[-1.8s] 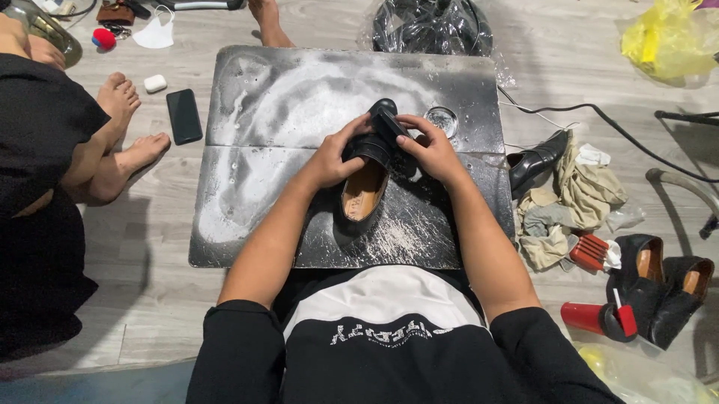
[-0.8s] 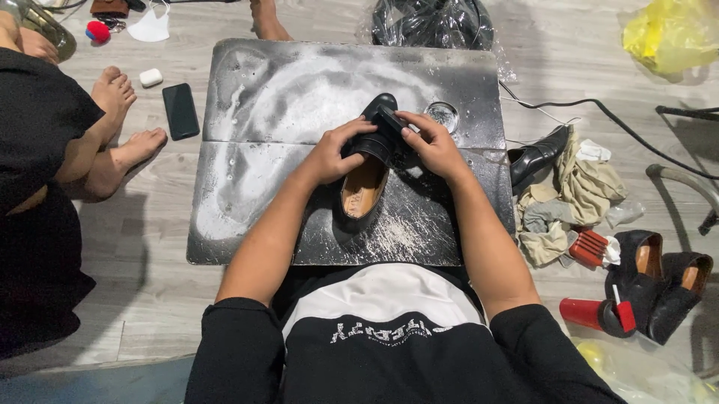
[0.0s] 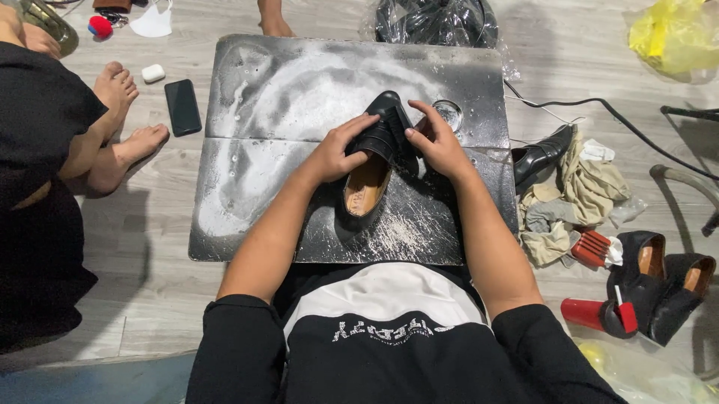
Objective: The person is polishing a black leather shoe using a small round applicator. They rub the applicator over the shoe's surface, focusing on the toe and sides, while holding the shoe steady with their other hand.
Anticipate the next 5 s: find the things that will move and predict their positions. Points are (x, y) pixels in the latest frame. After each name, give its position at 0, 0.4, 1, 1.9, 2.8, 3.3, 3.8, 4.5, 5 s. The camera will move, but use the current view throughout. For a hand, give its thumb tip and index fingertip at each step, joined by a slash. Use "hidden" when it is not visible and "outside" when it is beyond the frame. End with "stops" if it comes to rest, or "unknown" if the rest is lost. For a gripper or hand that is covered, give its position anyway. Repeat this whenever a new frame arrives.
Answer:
left hand: (363, 159)/(378, 120) (363, 157)/(377, 120) (367, 158)/(379, 116) (367, 159)/(377, 117) (368, 159)/(377, 121) (367, 160)/(381, 119) (365, 160)/(381, 127) (364, 159)/(370, 108) (365, 159)/(369, 106)
right hand: (408, 132)/(411, 104) (403, 137)/(406, 105) (398, 142)/(402, 104) (396, 141)/(400, 104) (402, 134)/(401, 104) (406, 128)/(410, 97) (407, 128)/(397, 110) (397, 133)/(406, 113) (396, 143)/(402, 121)

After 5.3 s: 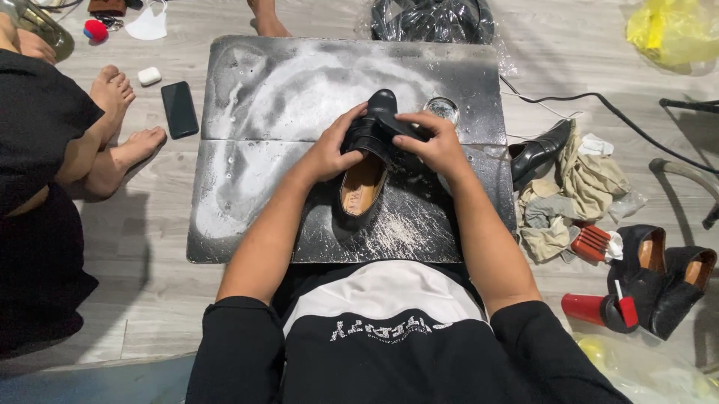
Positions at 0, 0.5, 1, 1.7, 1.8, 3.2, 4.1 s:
left hand: (361, 158)/(366, 106) (363, 160)/(368, 110) (364, 161)/(369, 111) (362, 159)/(370, 112) (363, 159)/(370, 112) (363, 161)/(377, 124) (363, 160)/(376, 118)

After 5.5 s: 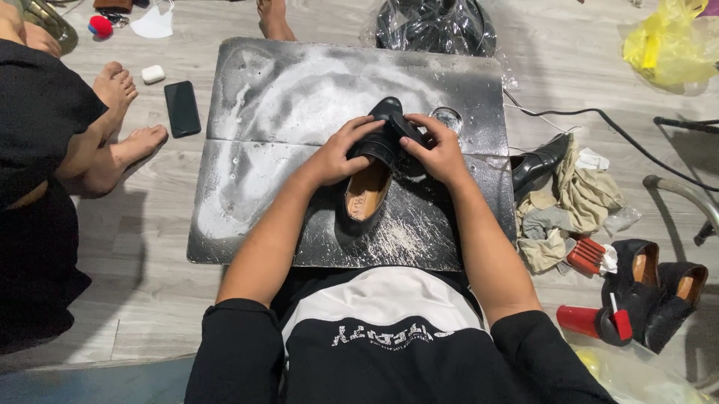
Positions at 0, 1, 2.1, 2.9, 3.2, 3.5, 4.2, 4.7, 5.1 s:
left hand: (368, 164)/(382, 125) (368, 165)/(384, 129) (367, 163)/(381, 132) (369, 163)/(383, 125) (369, 164)/(383, 132) (369, 163)/(382, 122) (372, 162)/(386, 122) (383, 169)/(391, 142) (383, 165)/(392, 136)
right hand: (398, 140)/(405, 116) (399, 140)/(404, 117) (399, 138)/(404, 115) (398, 139)/(401, 110) (406, 131)/(410, 103) (406, 132)/(401, 111) (417, 128)/(415, 101) (412, 136)/(402, 113) (413, 134)/(405, 114)

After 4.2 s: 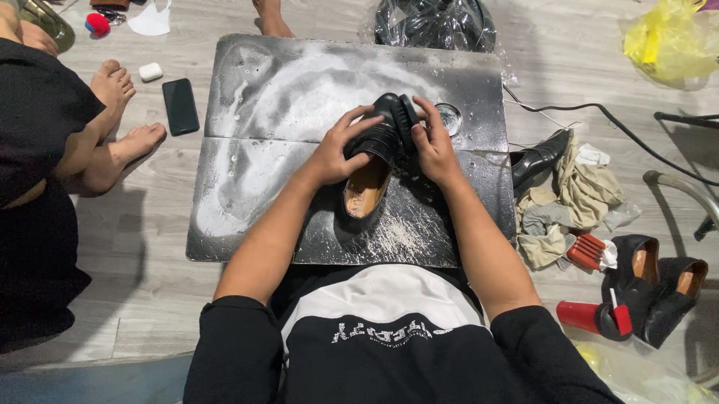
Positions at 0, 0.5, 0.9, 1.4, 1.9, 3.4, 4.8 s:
small black shoe brush: (406, 119) (397, 124) (396, 126) (397, 127) (394, 132) stops
left hand: (372, 159)/(385, 119) (382, 167)/(390, 139) (382, 162)/(391, 133) (383, 164)/(386, 123) (382, 164)/(381, 110) (377, 163)/(378, 117) (373, 159)/(376, 121)
right hand: (416, 125)/(414, 98) (411, 133)/(402, 110) (412, 132)/(405, 111) (412, 132)/(405, 112) (403, 134)/(397, 118) (396, 127)/(397, 108) (392, 130)/(396, 114)

